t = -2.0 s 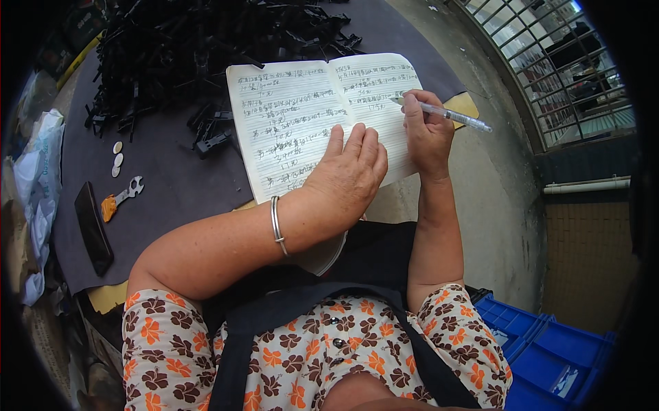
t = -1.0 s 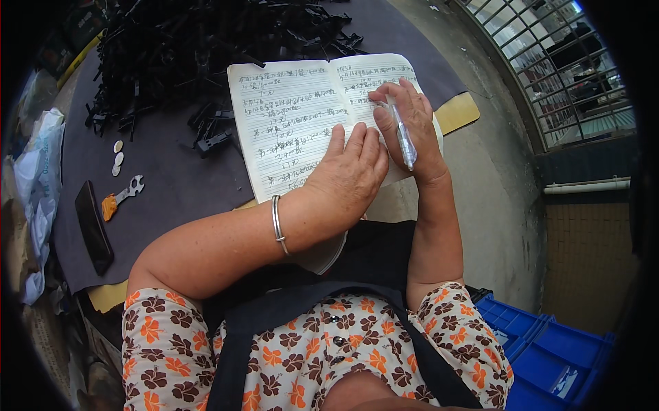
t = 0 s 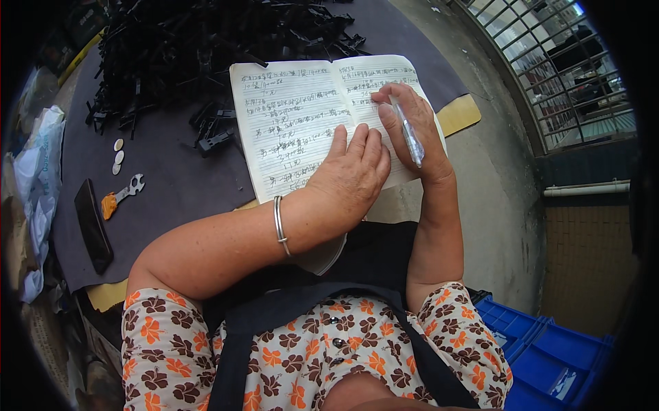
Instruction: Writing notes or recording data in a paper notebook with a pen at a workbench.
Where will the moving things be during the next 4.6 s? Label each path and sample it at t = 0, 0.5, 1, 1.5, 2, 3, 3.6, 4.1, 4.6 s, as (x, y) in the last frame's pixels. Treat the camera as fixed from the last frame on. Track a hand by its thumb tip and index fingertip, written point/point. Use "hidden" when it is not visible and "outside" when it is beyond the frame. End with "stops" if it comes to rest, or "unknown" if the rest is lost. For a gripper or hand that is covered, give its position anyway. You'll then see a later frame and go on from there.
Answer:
clear ballpoint pen: (407, 130) (409, 108) (418, 111) (412, 108) (412, 108) hidden (411, 109) stops
right hand: (381, 107)/(385, 92) (380, 87)/(381, 76) (387, 84)/(383, 79) stops

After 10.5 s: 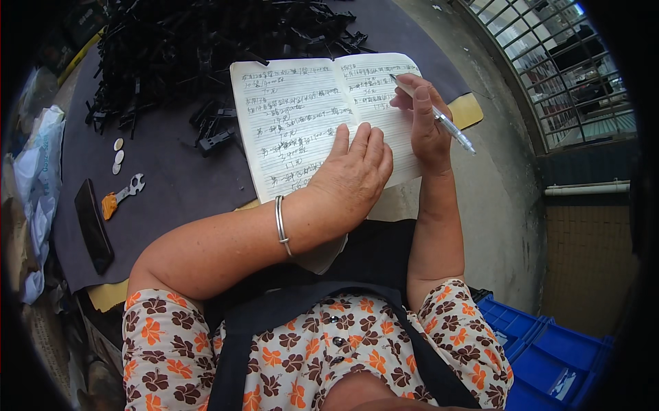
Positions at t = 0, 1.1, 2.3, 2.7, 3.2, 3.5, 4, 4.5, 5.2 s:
right hand: (419, 86)/(399, 82) (404, 103)/(396, 110) (387, 109)/(387, 109) (390, 107)/(389, 106) (387, 106)/(388, 108) (389, 108)/(389, 110) (390, 108)/(390, 110) (392, 105)/(391, 110) (394, 103)/(392, 106)

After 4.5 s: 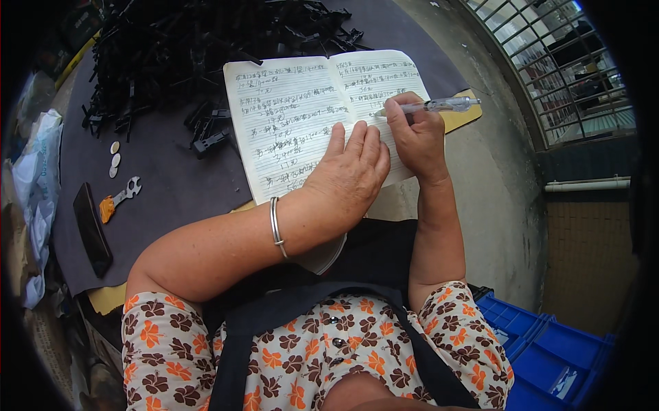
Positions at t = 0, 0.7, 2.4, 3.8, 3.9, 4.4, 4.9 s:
right hand: (389, 103)/(388, 108) (390, 101)/(389, 104) (397, 97)/(392, 82) (399, 99)/(395, 102) stops

